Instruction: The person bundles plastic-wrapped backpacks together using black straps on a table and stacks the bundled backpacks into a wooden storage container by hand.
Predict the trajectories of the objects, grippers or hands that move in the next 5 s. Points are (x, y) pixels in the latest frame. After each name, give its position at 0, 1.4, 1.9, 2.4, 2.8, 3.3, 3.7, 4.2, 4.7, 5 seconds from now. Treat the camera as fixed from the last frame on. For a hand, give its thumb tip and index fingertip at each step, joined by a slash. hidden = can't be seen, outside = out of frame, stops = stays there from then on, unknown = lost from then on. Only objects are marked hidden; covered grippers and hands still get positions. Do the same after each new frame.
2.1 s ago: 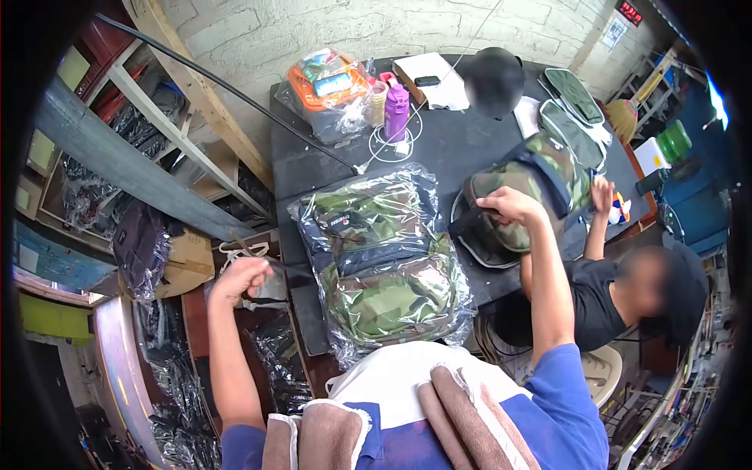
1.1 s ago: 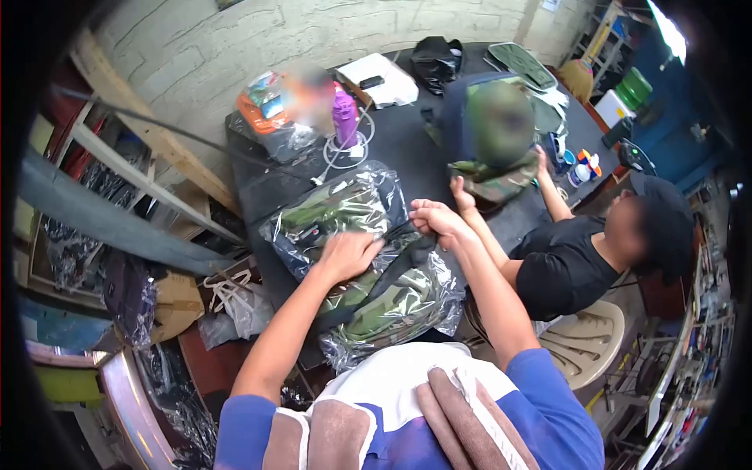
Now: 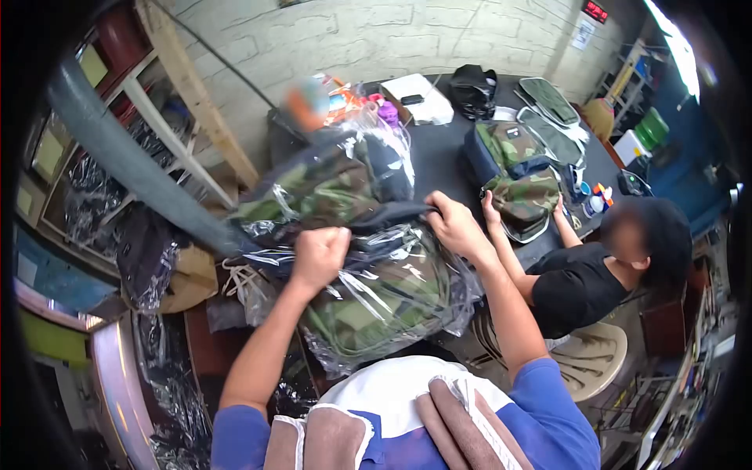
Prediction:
stack of plastic-wrapped camouflage backpacks: (358, 247) (392, 235) (396, 262) (372, 268) (373, 274) stops
black strap: (385, 216) (373, 278) (390, 274) (378, 254) (370, 265) (376, 268) (375, 273) (373, 277) (366, 271) (367, 267)
left hand: (348, 232)/(336, 251) (371, 221)/(368, 236) (384, 260)/(385, 264) (374, 267)/(370, 264) (371, 272)/(369, 271) (368, 264)/(369, 276) (368, 271)/(370, 275) stops
right hand: (428, 213)/(430, 208) (377, 298)/(374, 306) (404, 300)/(405, 301) (377, 246)/(383, 243) (372, 246)/(375, 235) (381, 278)/(380, 266) (382, 277)/(383, 270) (386, 289)/(391, 287) (374, 272)/(365, 262) (376, 275)/(375, 271)

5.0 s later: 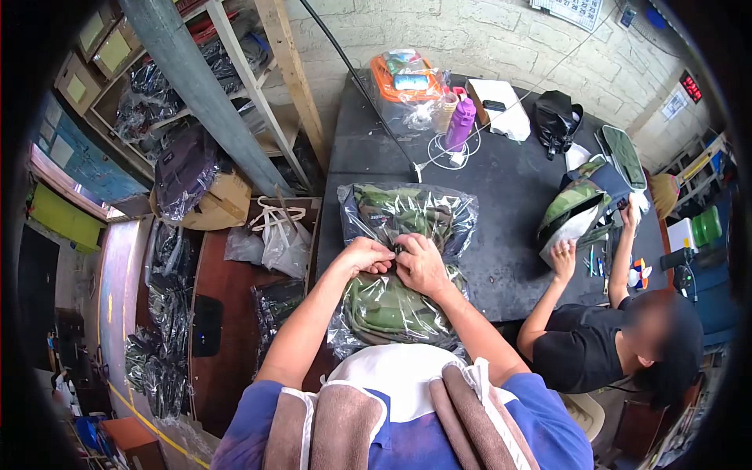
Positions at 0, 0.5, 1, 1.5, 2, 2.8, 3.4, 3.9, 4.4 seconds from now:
stack of plastic-wrapped camouflage backpacks: (403, 263) (403, 263) (403, 263) (405, 258) (406, 257) (408, 265) (170, 347) (168, 315) (168, 315)
left hand: (392, 254)/(391, 257) (398, 254)/(402, 255) (391, 250)/(387, 251) (369, 256)/(345, 255) (368, 255)/(357, 257) (349, 297)/(335, 284) (180, 381)/(171, 378) (182, 399)/(172, 395) (248, 342)/(248, 341)
right hand: (401, 264)/(402, 260) (408, 260)/(409, 254) (420, 262)/(425, 260) (439, 252)/(467, 239) (442, 252)/(460, 246) (447, 272)/(448, 254) (214, 315)/(218, 291) (247, 376)/(241, 368) (324, 306)/(324, 300)

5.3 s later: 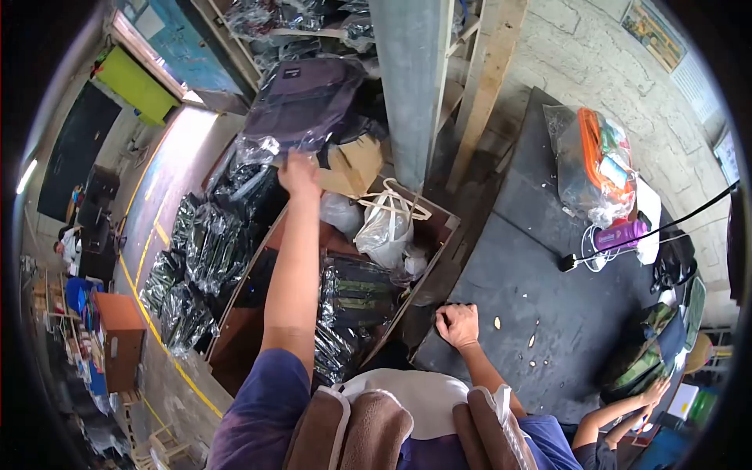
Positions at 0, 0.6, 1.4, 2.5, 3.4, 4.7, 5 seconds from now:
black strap: hidden hidden (382, 36) (607, 217) (388, 418) (384, 370) (385, 363)
left hand: (292, 152)/(296, 152) (346, 125)/(338, 114) outside (482, 325)/(495, 289) outside (338, 316)/(325, 309) (339, 294)/(323, 295)
right hand: (440, 315)/(442, 315) (440, 314)/(443, 314) (439, 296)/(449, 283) unknown

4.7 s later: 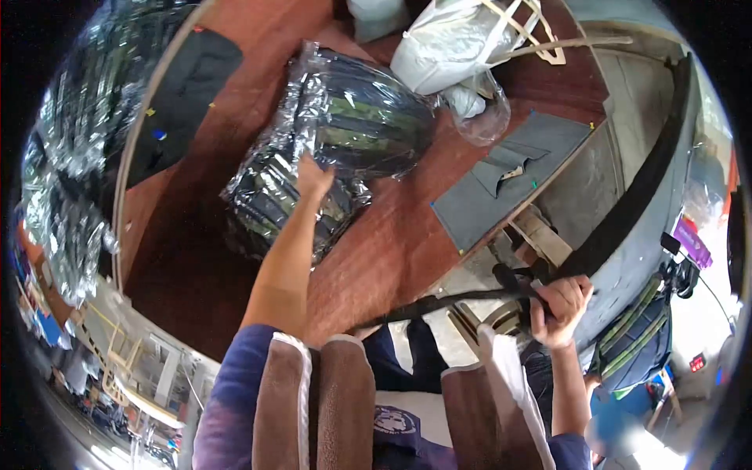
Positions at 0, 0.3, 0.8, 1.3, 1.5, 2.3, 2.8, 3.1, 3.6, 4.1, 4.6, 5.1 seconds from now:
black strap: (441, 301) (457, 304) (452, 282) (481, 253) (495, 237) (562, 154) (608, 313) (514, 281) stops
plastic-wrapped camouflage backpack: (364, 115) (365, 118) (370, 151) (579, 363) (575, 355) (625, 315) (603, 305) stops
plastic-wrapped camouflage backpack: hidden hidden (342, 93) (342, 93) (342, 93) (342, 93) (342, 93) (342, 93) (342, 93) (342, 93) (338, 125) (299, 168)
left hand: (332, 165)/(305, 150) (333, 125)/(301, 124) (371, 185)/(363, 177) (504, 442)/(544, 437) (532, 447)/(569, 438) (648, 429)/(643, 431) (605, 302)/(613, 277) (612, 358)/(631, 354) (335, 340)/(325, 330) (318, 179)/(313, 182) (301, 164)/(297, 174) (277, 209)/(286, 214)
right hand: (537, 301)/(540, 291) (535, 298)/(535, 285) (544, 300)/(549, 295) (651, 371)/(644, 347) (624, 386)/(620, 373) (639, 386)/(638, 377) (632, 385)/(638, 380) (602, 407)/(626, 394) (536, 331)/(560, 313) (526, 284)/(540, 272) stops

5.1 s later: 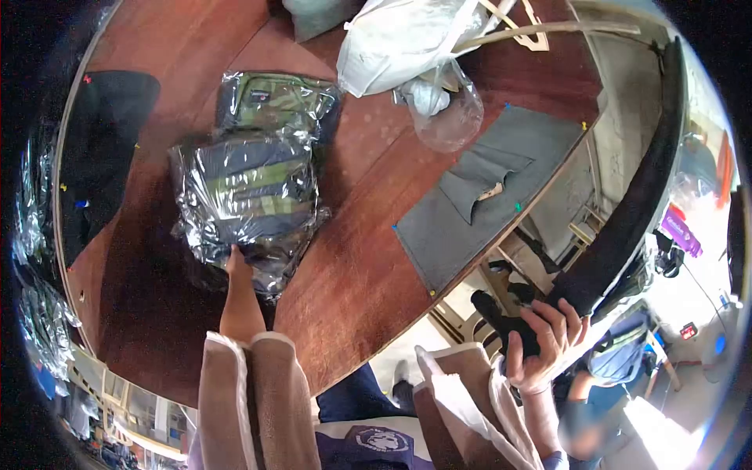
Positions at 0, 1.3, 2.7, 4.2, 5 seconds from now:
plastic-wrapped camouflage backpack: (247, 194) outside (640, 429) (605, 323) (605, 323)
right hand: (516, 334)/(527, 316) outside/(555, 451) (632, 433)/(639, 422) (502, 433)/(562, 422) (487, 328)/(505, 313)

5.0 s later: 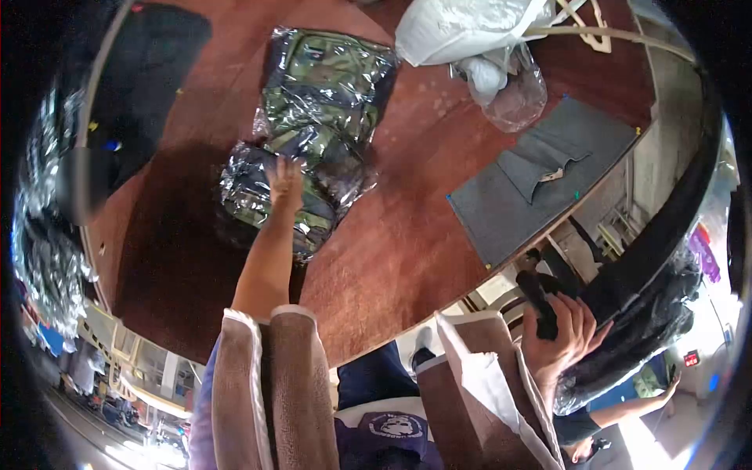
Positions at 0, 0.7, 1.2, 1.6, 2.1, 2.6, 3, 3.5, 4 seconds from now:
plastic-wrapped camouflage backpack: (294, 186) (286, 201) (306, 318) outside outside (621, 466) (633, 465) (626, 326) (647, 381)
plastic-wrapped camouflage backpack: (259, 202) (255, 213) (271, 315) outside outside outside hidden hidden hidden
left hand: (295, 193)/(297, 160) (312, 230)/(309, 221) (292, 387)/(290, 387) outside unknown
right hand: (535, 309)/(554, 296) (537, 306)/(555, 299) (545, 345)/(564, 337) outside/(623, 448) (571, 465)/(584, 449) outside outside (617, 373)/(608, 363) (650, 409)/(656, 405)

